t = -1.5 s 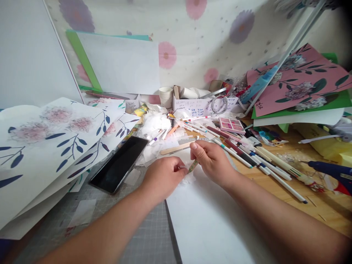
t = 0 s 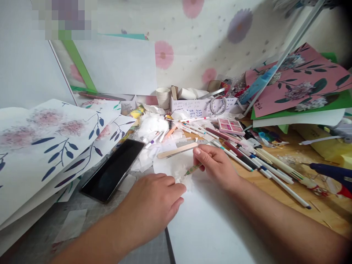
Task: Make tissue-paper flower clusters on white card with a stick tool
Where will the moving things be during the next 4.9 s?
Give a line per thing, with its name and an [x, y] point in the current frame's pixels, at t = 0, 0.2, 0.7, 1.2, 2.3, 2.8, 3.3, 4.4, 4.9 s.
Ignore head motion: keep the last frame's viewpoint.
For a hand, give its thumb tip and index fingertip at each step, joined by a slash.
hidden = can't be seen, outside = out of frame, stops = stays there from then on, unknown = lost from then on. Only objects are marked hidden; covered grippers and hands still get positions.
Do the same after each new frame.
green pointed stick tool: [193, 169] [193, 175] [207, 162] hidden hidden hidden [195, 168] hidden hidden
small white tissue piece: hidden hidden hidden hidden [181, 156] [180, 170] [182, 173] hidden hidden
left hand: [178, 198]/[178, 200] [178, 194]/[180, 194] [182, 205]/[183, 198] [184, 206]/[180, 204] [174, 168]/[178, 170] [180, 170]/[177, 170] [181, 174]/[181, 175] [180, 180]/[188, 181] [181, 167]/[183, 164]
right hand: [192, 148]/[197, 166] [187, 155]/[196, 173] [203, 137]/[204, 154] [180, 133]/[180, 131] [189, 158]/[188, 160] [202, 135]/[197, 145] [192, 151]/[195, 165] [192, 165]/[194, 167] [191, 166]/[189, 169]

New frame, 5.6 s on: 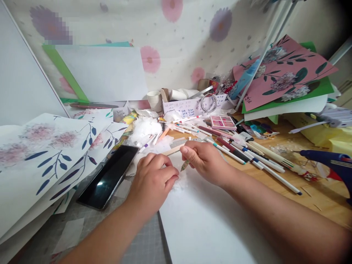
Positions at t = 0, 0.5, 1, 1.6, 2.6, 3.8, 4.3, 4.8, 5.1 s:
green pointed stick tool: [186, 163] [184, 167] [183, 169] [192, 157] [191, 162] [188, 168] [191, 165] [196, 161] [199, 159]
left hand: [174, 174]/[176, 177] [175, 177]/[175, 178] [172, 174]/[176, 171] [178, 185]/[182, 180] [170, 182]/[177, 184] [178, 186]/[176, 183] [176, 181]/[176, 182] [172, 183]/[173, 182] [173, 183]/[173, 182]
right hand: [180, 147]/[185, 163] [175, 154]/[183, 166] [175, 152]/[182, 167] [188, 136]/[190, 154] [183, 145]/[189, 161] [178, 157]/[189, 167] [182, 148]/[190, 163] [197, 153]/[188, 150] [197, 160]/[192, 162]

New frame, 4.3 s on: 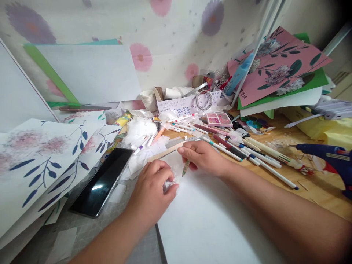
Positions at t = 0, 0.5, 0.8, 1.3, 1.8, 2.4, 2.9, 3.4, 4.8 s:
green pointed stick tool: [186, 166] [191, 162] [194, 160] [199, 156] [186, 166] [188, 161] [187, 162] [189, 166] [192, 167]
right hand: [177, 149]/[186, 164] [194, 152]/[184, 149] [193, 160]/[188, 162] [188, 134]/[190, 155] [180, 168]/[187, 168] [186, 171]/[187, 170] [185, 169]/[186, 168] [185, 178]/[186, 178] [189, 177]/[191, 178]

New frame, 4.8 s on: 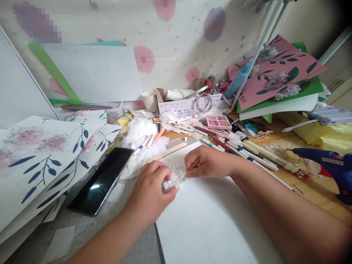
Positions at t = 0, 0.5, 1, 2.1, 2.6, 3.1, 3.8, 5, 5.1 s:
green pointed stick tool: [191, 168] [188, 169] [190, 166] hidden hidden hidden [186, 168] [187, 158] [186, 158]
left hand: [171, 185]/[168, 183] [172, 186]/[168, 183] [170, 184]/[170, 183] [194, 224]/[184, 218] [147, 173]/[148, 154] [169, 175]/[171, 180] [172, 179]/[173, 184] [173, 188]/[181, 178] [172, 187]/[176, 184]
right hand: [188, 178]/[190, 178] [186, 179]/[187, 179] [188, 173]/[188, 174] [149, 156]/[144, 158] [159, 158]/[158, 162] [196, 135]/[183, 151] [177, 163]/[184, 170] [182, 146]/[189, 155] [181, 148]/[188, 156]

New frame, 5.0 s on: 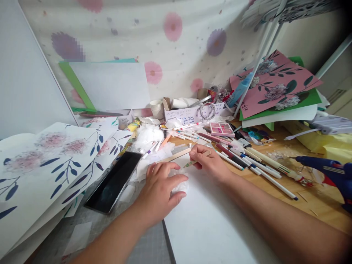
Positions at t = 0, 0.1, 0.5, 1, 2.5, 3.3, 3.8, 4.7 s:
green pointed stick tool: [193, 163] [192, 162] [189, 161] hidden [191, 170] [187, 174] [195, 175] [190, 178]
left hand: [179, 191]/[187, 182] [178, 190]/[182, 187] [177, 195]/[179, 192] [178, 200]/[175, 196] [174, 195]/[179, 192] [164, 183]/[170, 183] [168, 194]/[181, 187] [174, 184]/[178, 188]
right hand: [189, 152]/[195, 160] [188, 153]/[193, 161] [177, 151]/[183, 163] [149, 168]/[144, 172] [186, 160]/[192, 173] [180, 163]/[186, 174] [192, 161]/[196, 176] [187, 170]/[194, 184]

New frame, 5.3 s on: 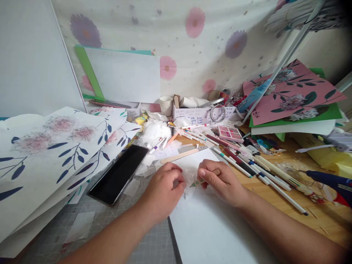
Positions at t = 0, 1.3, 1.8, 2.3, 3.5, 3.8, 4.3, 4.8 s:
green pointed stick tool: [200, 180] [190, 184] [204, 175] [199, 185] [206, 158] [206, 157] [205, 160] [205, 183]
left hand: [181, 181]/[184, 188] [169, 176]/[177, 176] [178, 192]/[182, 179] [180, 190]/[183, 180] [209, 255]/[202, 191] [202, 222]/[190, 176] [222, 253]/[221, 224] [180, 191]/[186, 187]
right hand: [198, 169]/[203, 185] [188, 175]/[198, 188] [203, 164]/[207, 171] [199, 185]/[200, 190] [206, 152]/[206, 159] [206, 151]/[206, 157] [205, 153]/[206, 160] [208, 184]/[203, 187]

